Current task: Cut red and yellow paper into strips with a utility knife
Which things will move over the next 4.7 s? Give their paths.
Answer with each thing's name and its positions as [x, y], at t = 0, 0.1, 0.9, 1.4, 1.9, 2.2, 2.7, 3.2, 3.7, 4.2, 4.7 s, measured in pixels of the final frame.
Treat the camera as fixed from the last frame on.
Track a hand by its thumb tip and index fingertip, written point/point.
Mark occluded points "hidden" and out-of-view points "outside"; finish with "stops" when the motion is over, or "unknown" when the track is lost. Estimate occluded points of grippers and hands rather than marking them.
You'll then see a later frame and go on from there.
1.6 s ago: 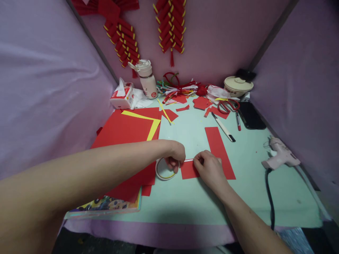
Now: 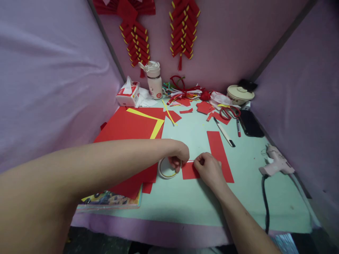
roll of double-sided tape: [170, 167] [171, 166] [171, 165] [171, 168] [171, 170] [172, 171] [172, 173] stops
red-handled scissors: [226, 111] [226, 111] [226, 111] [226, 111] [226, 111] [226, 111] [226, 111] [226, 111] [226, 111] [224, 112] [256, 113]
right hand: [198, 161]/[198, 164] [198, 161]/[198, 165] [194, 169]/[188, 164] [192, 170]/[188, 164] [193, 171]/[188, 167] [193, 171]/[188, 166] [196, 174]/[186, 163] [195, 174]/[184, 163] [212, 139]/[208, 135] [224, 115]/[232, 109] [256, 111]/[260, 115]

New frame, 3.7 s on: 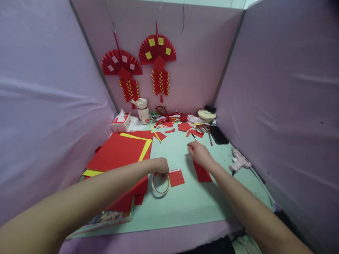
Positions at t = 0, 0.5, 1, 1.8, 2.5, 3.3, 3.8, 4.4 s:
roll of double-sided tape: [160, 183] [161, 186] [161, 184] [161, 186] [161, 186] [157, 177] [165, 177] [154, 172]
red-handled scissors: [200, 128] [198, 129] [216, 127] [187, 190] [185, 192] [187, 189] [188, 192] [195, 181]
left hand: [166, 176]/[163, 177] [167, 177]/[165, 179] [168, 175]/[164, 179] [168, 178]/[165, 182] [168, 177]/[166, 179] [164, 168]/[162, 169] [166, 163]/[162, 165] [158, 155]/[153, 158]
right hand: [189, 149]/[187, 146] [198, 131]/[203, 126] [214, 125]/[218, 128] [191, 195]/[192, 189] [187, 195]/[191, 192] [191, 195]/[193, 193] [192, 196]/[194, 193] [196, 182]/[198, 179]

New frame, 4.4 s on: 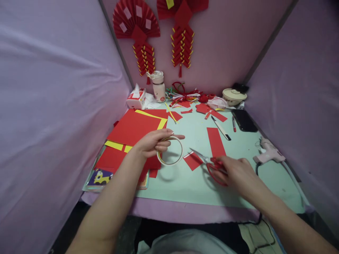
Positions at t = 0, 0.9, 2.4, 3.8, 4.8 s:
roll of double-sided tape: [169, 150] [172, 171] [176, 172] stops
red-handled scissors: [210, 164] [194, 133] stops
left hand: [174, 134]/[169, 136] [172, 152]/[170, 155] [183, 156]/[180, 161] [189, 170]/[185, 166] [185, 168]/[186, 170]
right hand: [212, 166]/[214, 163] [192, 165]/[188, 156] [192, 155]/[189, 157] [200, 160]/[200, 164] [200, 161]/[201, 165]

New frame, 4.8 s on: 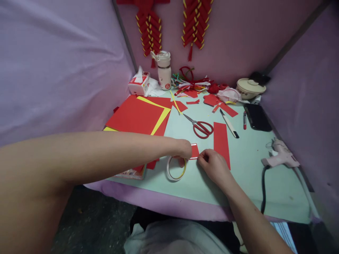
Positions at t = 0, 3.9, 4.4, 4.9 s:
right hand: [201, 158]/[202, 161] [195, 169]/[191, 159] [196, 169]/[189, 159] [198, 172]/[188, 159]

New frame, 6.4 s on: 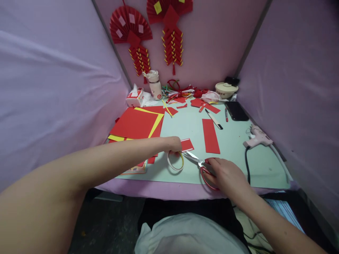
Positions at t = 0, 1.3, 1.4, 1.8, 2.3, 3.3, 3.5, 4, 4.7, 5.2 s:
roll of double-sided tape: hidden [177, 144] [178, 146] [173, 140] [162, 149] [161, 147] [161, 146] [161, 147] [162, 146] [168, 151]
small red paper square: [186, 145] [186, 145] [186, 145] [186, 145] [186, 145] [186, 145] [186, 145] [186, 145] [190, 138] [182, 146]
red-handled scissors: [203, 167] [199, 165] [200, 165] [220, 163] [184, 119] stops
right hand: [206, 169]/[208, 166] [203, 166]/[206, 168] [202, 167]/[205, 169] [216, 164]/[218, 163] [188, 125]/[188, 121] [180, 159]/[185, 136] [175, 160]/[179, 138] [197, 140]/[195, 132] [191, 139]/[189, 141] [181, 143]/[180, 146]

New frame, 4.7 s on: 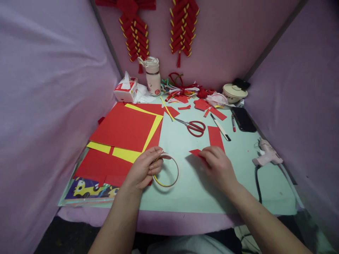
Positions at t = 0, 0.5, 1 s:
roll of double-sided tape: [166, 171] [174, 177] [177, 173]
small red paper square: [197, 154] [189, 167] [194, 170]
left hand: [164, 152]/[161, 154] [177, 157]/[174, 161] [187, 160]/[184, 161]
right hand: [200, 156]/[196, 158] [190, 165]/[189, 168] [191, 160]/[192, 164]

